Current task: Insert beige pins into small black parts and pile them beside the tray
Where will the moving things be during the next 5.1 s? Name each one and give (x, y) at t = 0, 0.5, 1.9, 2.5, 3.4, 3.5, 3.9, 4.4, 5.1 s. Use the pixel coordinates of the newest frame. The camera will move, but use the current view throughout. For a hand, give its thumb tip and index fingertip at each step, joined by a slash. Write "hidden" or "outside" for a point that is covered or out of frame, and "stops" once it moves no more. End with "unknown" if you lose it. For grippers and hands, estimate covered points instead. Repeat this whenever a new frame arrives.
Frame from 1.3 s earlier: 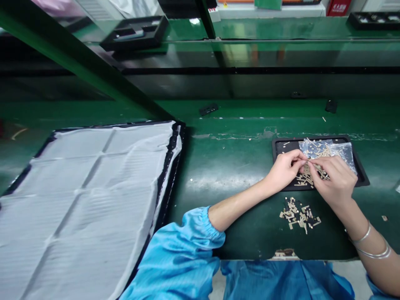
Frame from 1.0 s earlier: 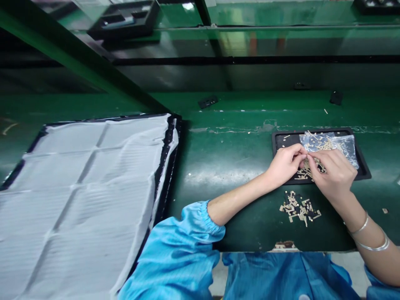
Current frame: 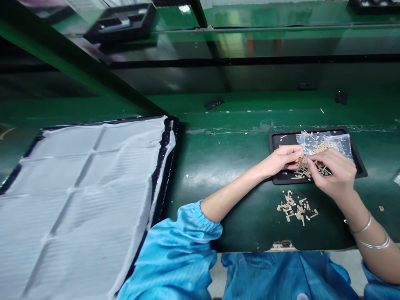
small flat black plastic part: (214, 103) (214, 103) (230, 100) (310, 141) (311, 155) (311, 155) (307, 156) stops
small beige pin: (302, 158) (301, 162) (300, 165) (322, 153) (314, 153) (313, 152) (313, 152) (312, 151) (314, 146)
left hand: (312, 153)/(297, 161) (311, 157)/(296, 163) (236, 105)/(226, 102) (304, 141)/(294, 139) (313, 158)/(300, 158) (313, 158)/(300, 158) (312, 158)/(301, 158) (312, 159)/(301, 158) (311, 156)/(301, 154)
right hand: (313, 160)/(307, 161) (306, 162)/(304, 164) (303, 166)/(302, 170) (324, 152)/(327, 154) (313, 156)/(317, 158) (314, 156)/(317, 159) (312, 155)/(314, 157) (311, 153)/(314, 155) (316, 147)/(316, 149)

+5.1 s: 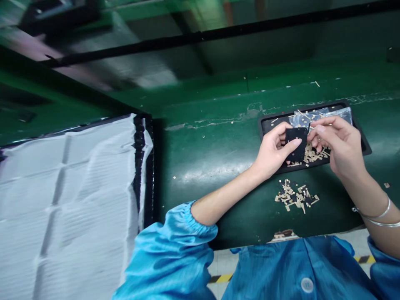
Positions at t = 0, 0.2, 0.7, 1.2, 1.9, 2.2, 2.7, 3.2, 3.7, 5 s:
small flat black plastic part: (296, 142) (297, 144) (300, 152) (301, 135) (304, 137) (302, 138) (301, 140) (305, 144) (304, 138) (269, 70)
small beige pin: (310, 127) (310, 131) (315, 140) hidden hidden hidden hidden hidden hidden hidden
black tray of beige pins: (314, 137) (314, 137) (314, 137) (314, 137) (314, 137) (314, 137) (314, 137) (314, 137) (314, 137) (308, 129)
left hand: (308, 140)/(296, 139) (310, 141)/(296, 139) (314, 148)/(304, 142) (306, 148)/(305, 122) (303, 147)/(306, 122) (303, 148)/(299, 122) (303, 148)/(299, 123) (310, 152)/(302, 127) (306, 144)/(299, 137) (262, 122)/(275, 115)
right hand: (313, 127)/(313, 130) (306, 135)/(310, 135) (311, 144)/(315, 144) (311, 144)/(315, 143) (320, 128)/(321, 139) (319, 126)/(319, 135) (315, 128)/(316, 138) (316, 125)/(317, 140) (318, 128)/(315, 146) (287, 169)/(287, 172)

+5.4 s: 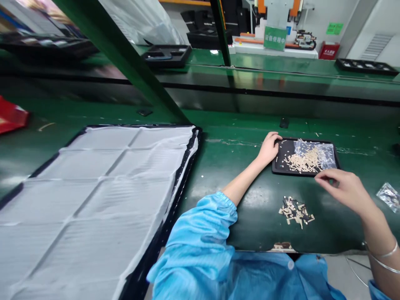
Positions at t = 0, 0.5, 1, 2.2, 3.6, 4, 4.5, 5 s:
left hand: (275, 144)/(282, 140) (277, 145)/(281, 138) (276, 143)/(279, 136) (276, 140)/(277, 133) (275, 137)/(275, 135) stops
right hand: (318, 179)/(316, 180) (340, 154)/(340, 150) (338, 156)/(335, 154) (306, 206)/(304, 210) (286, 193)/(278, 189) (287, 190)/(279, 188) (288, 186)/(290, 189) (305, 170)/(304, 177)

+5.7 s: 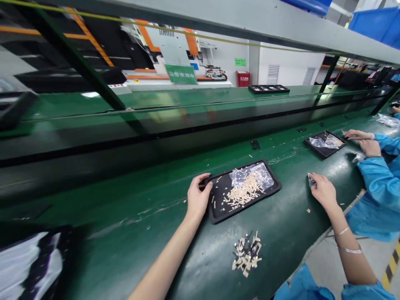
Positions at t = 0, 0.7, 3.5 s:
small clear bag of parts: (312, 181) (256, 198) (255, 198)
left hand: (211, 181)/(210, 175) (255, 205)/(252, 196) (255, 210)/(253, 219)
right hand: (315, 186)/(309, 176) (254, 194)/(252, 187) (261, 194)/(263, 194)

